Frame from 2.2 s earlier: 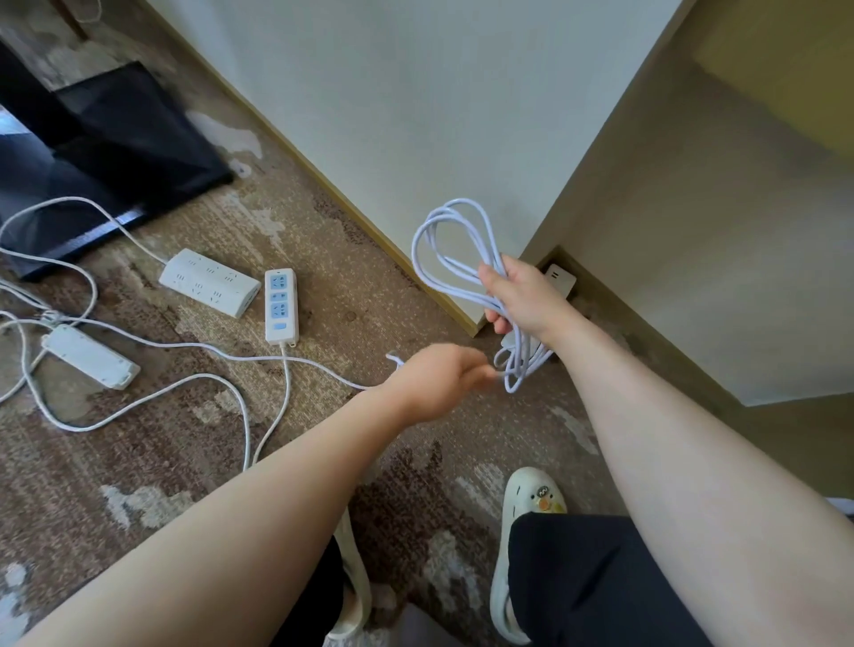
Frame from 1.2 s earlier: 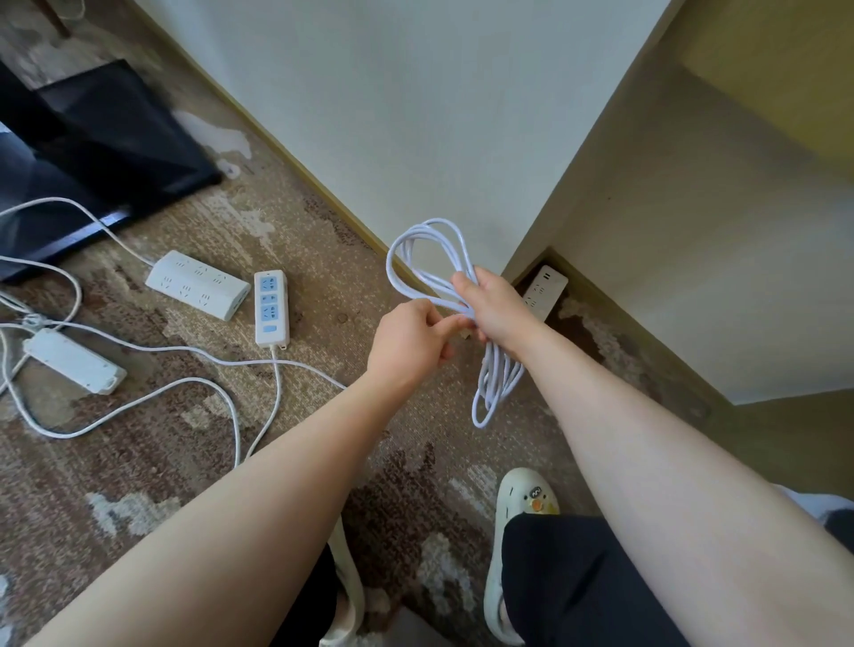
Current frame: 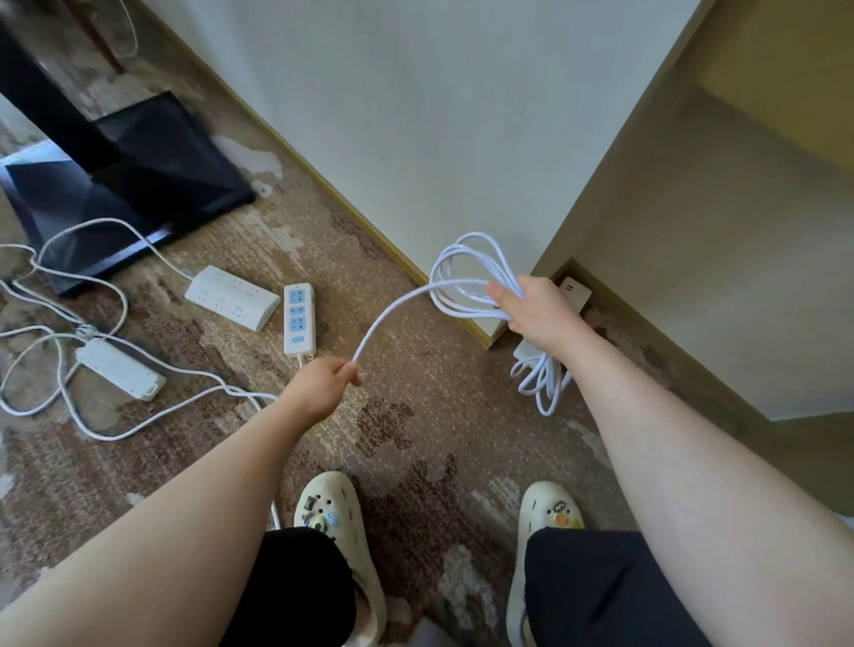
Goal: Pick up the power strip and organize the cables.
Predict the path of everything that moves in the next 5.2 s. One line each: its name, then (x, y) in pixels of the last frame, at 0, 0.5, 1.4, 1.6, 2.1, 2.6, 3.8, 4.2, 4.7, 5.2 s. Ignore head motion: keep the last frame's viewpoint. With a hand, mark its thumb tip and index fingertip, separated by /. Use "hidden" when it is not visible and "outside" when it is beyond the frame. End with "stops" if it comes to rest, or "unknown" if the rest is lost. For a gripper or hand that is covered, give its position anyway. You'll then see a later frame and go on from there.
long white power cable: (507, 307) (537, 291) (507, 292) (512, 291) (512, 286) (537, 276) (502, 285) (495, 286) (535, 280) (500, 307)
left hand: (355, 361)/(359, 387) (367, 350)/(367, 369) (450, 348)/(456, 345) (459, 371)/(457, 396) (433, 337)/(441, 363) (359, 356)/(370, 367) (452, 349)/(459, 360) (469, 369)/(455, 392) (354, 392)/(353, 407) (445, 395)/(432, 401)
right hand: (487, 280)/(501, 310) (531, 258)/(529, 283) (495, 272)/(490, 284) (501, 272)/(497, 276) (482, 275)/(494, 275) (523, 268)/(528, 272) (484, 293)/(481, 284) (477, 288)/(477, 275) (522, 280)/(520, 261) (484, 307)/(475, 286)

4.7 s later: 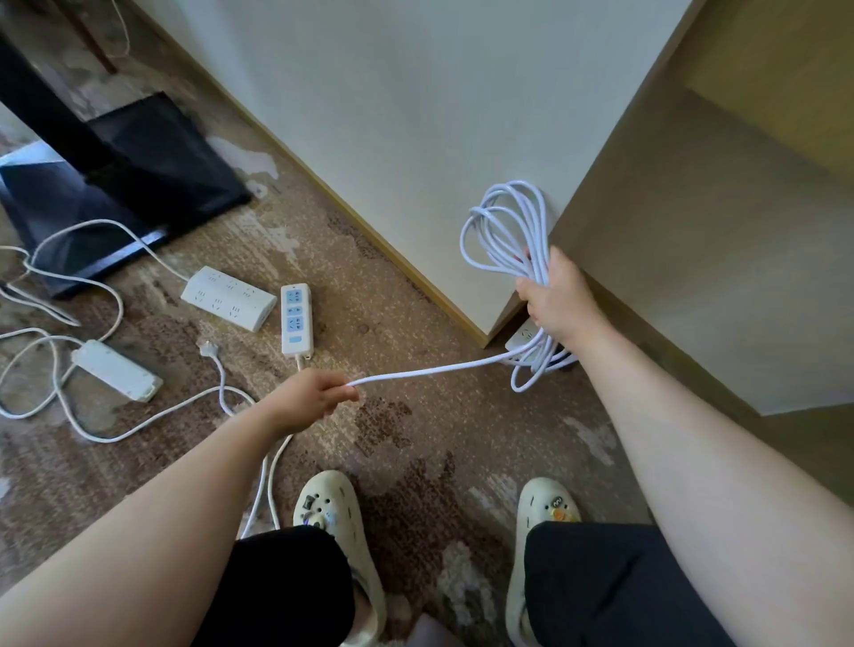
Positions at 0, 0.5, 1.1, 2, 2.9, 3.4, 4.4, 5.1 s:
long white power cable: (531, 277) (496, 305) (483, 314) (479, 325) (481, 307) (456, 318) (498, 316) (560, 330)
left hand: (353, 390)/(352, 405) (443, 392)/(430, 398) (474, 367)/(468, 372) (419, 300)/(393, 306) (412, 325)/(425, 325) (444, 258)/(444, 277) (495, 262)/(493, 258) (578, 309)/(570, 307)
right hand: (518, 278)/(516, 260) (480, 305)/(471, 285) (466, 325)/(462, 296) (444, 336)/(450, 327) (455, 299)/(461, 297) (429, 321)/(429, 295) (488, 367)/(482, 358) (545, 356)/(539, 347)

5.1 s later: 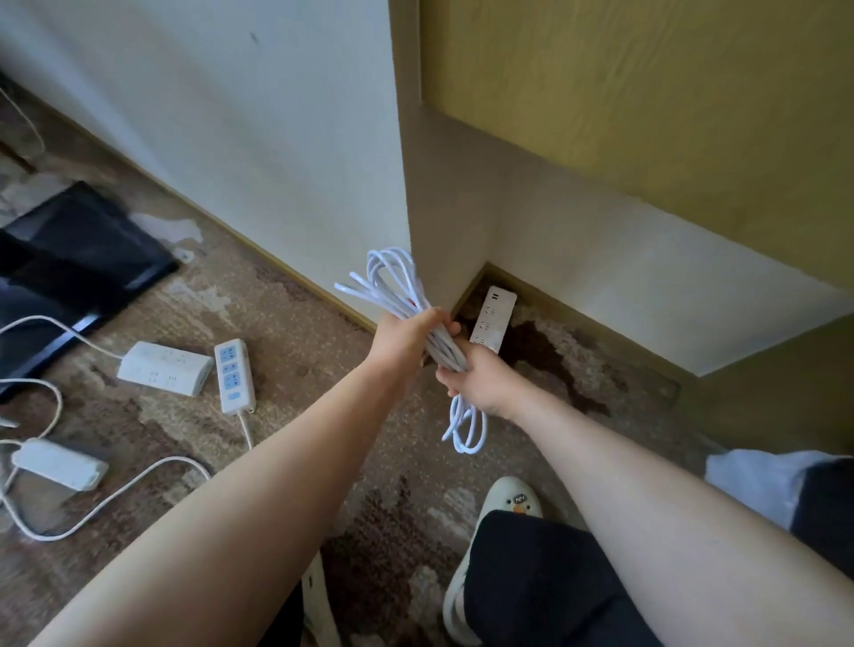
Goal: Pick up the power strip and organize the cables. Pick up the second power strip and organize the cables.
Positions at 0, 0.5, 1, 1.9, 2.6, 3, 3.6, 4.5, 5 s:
long white power strip: (491, 323) (491, 323) (491, 323) (495, 341) (512, 337) (508, 337) (506, 338) (508, 331) (508, 331)
long white power cable: (440, 344) (483, 379) (483, 364) (468, 353) (480, 334) (475, 334) stops
left hand: (446, 322)/(442, 321) (481, 351)/(480, 352) (491, 336)/(490, 336) (477, 337)/(475, 326) (489, 334)/(477, 290) (455, 371)/(467, 335) (463, 377)/(470, 342) (389, 393)/(402, 370) (143, 495)/(169, 468)
right hand: (436, 371)/(427, 363) (462, 394)/(468, 394) (464, 398)/(470, 398) (490, 368)/(509, 356) (492, 363)/(522, 340) (486, 363)/(516, 339) (485, 370)/(502, 345) (462, 360)/(455, 354) (202, 437)/(202, 431)

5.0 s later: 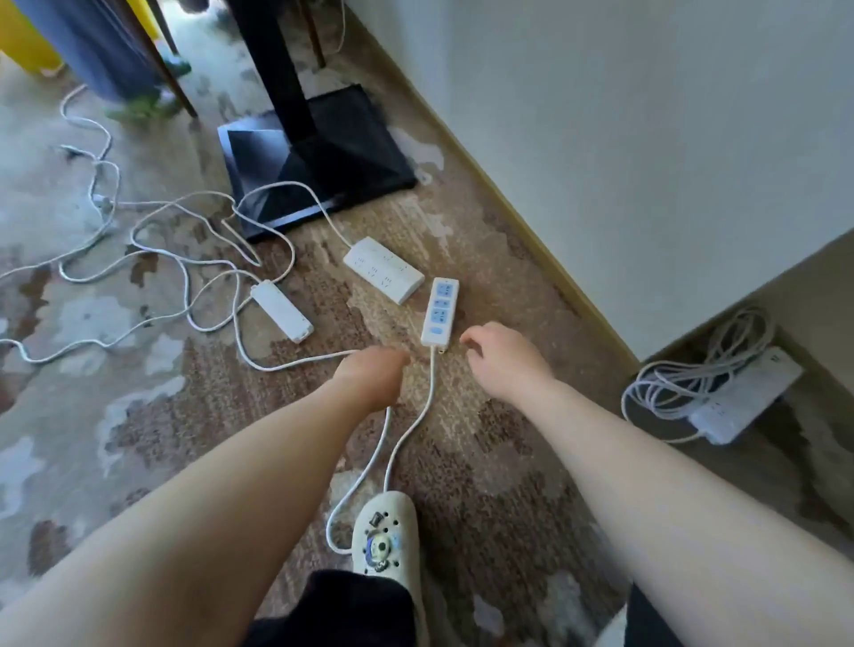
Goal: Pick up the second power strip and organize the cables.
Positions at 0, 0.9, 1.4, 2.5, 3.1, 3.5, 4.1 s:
white power strip with blue sockets: (440, 312) (480, 350) (540, 227) hidden outside (849, 413) (741, 357)
white cable of blue-socket power strip: (367, 460) (396, 376) (411, 229) hidden outside (609, 381) (622, 389)
left hand: (392, 371)/(410, 358) (407, 375)/(404, 389) (412, 239)/(418, 262) unknown
right hand: (472, 345)/(461, 339) (450, 372)/(455, 338) (509, 251)/(546, 227) unknown

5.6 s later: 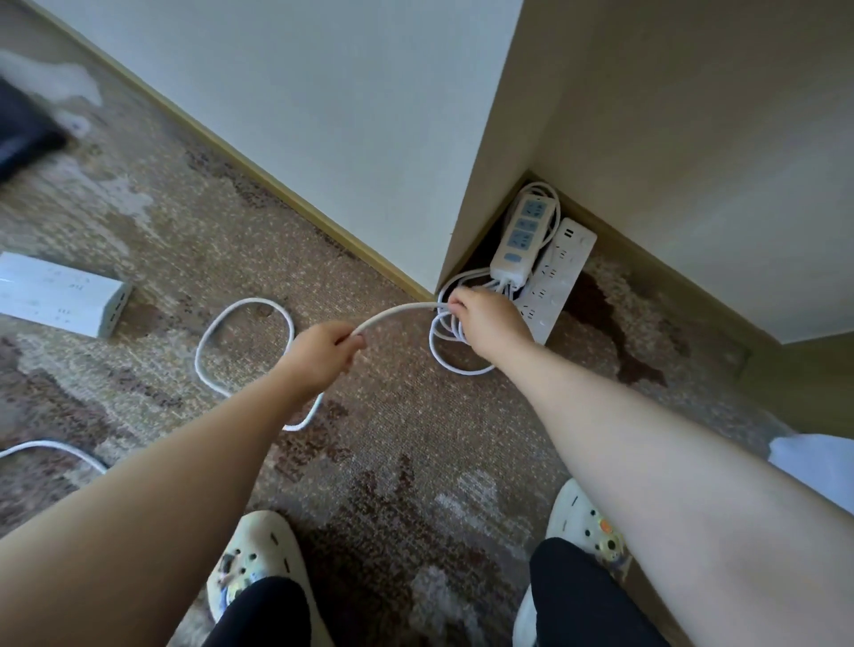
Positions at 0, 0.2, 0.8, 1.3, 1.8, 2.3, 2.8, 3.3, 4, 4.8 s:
white cable of blue-socket power strip: (363, 327) (342, 327) (318, 317) (332, 299) (394, 237) (350, 210) (424, 207) (476, 233) (496, 242) (490, 271)
left hand: (360, 336)/(363, 354) (326, 345)/(327, 375) (282, 330)/(278, 356) (277, 327)/(271, 357) (356, 243)/(369, 286) (227, 268)/(244, 299) (433, 274)/(442, 317) (460, 299)/(475, 337) (433, 359)/(431, 394) (394, 412)/(370, 439)
right hand: (455, 300)/(455, 312) (445, 302)/(440, 296) (444, 261)/(453, 285) (466, 239)/(471, 269) (461, 244)/(474, 289) (495, 214)/(485, 243) (512, 193)/(476, 222) (494, 200)/(448, 226) (519, 195)/(462, 251) (471, 215)/(473, 251)

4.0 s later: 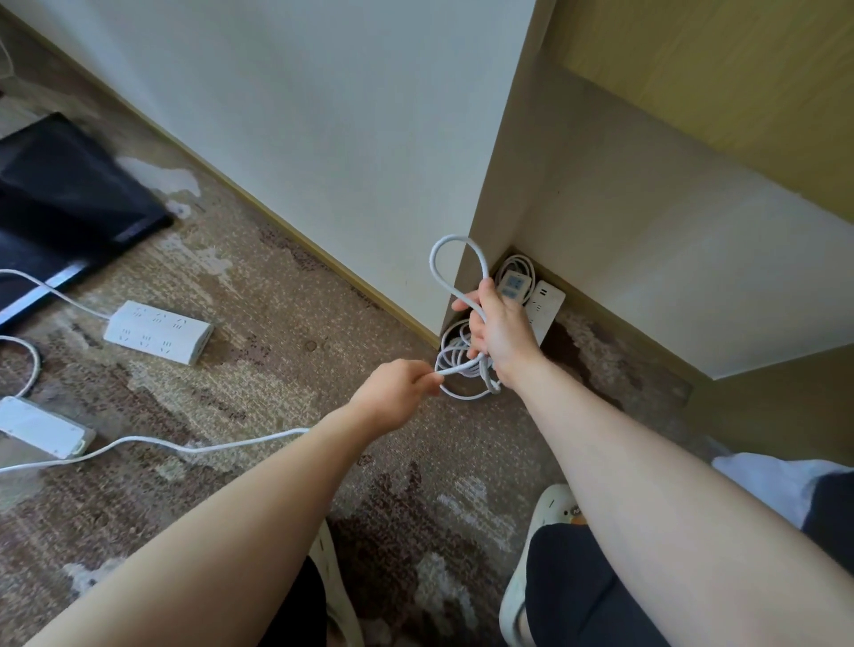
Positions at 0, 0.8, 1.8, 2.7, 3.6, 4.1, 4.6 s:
white cable of blue-socket power strip: (474, 304) (470, 321) (451, 331) (458, 340) (465, 307) (513, 291) (517, 291)
left hand: (437, 373)/(435, 395) (412, 403)/(398, 417) (446, 359)/(431, 370) (393, 332)/(397, 345) (292, 316)/(297, 344) (336, 337)/(337, 353) (451, 289)/(462, 310)
right hand: (486, 279)/(454, 309) (459, 289)/(460, 309) (438, 317)/(437, 333) (447, 311)/(444, 329) (444, 299)/(452, 325) (523, 266)/(509, 295) (520, 265)/(495, 288)

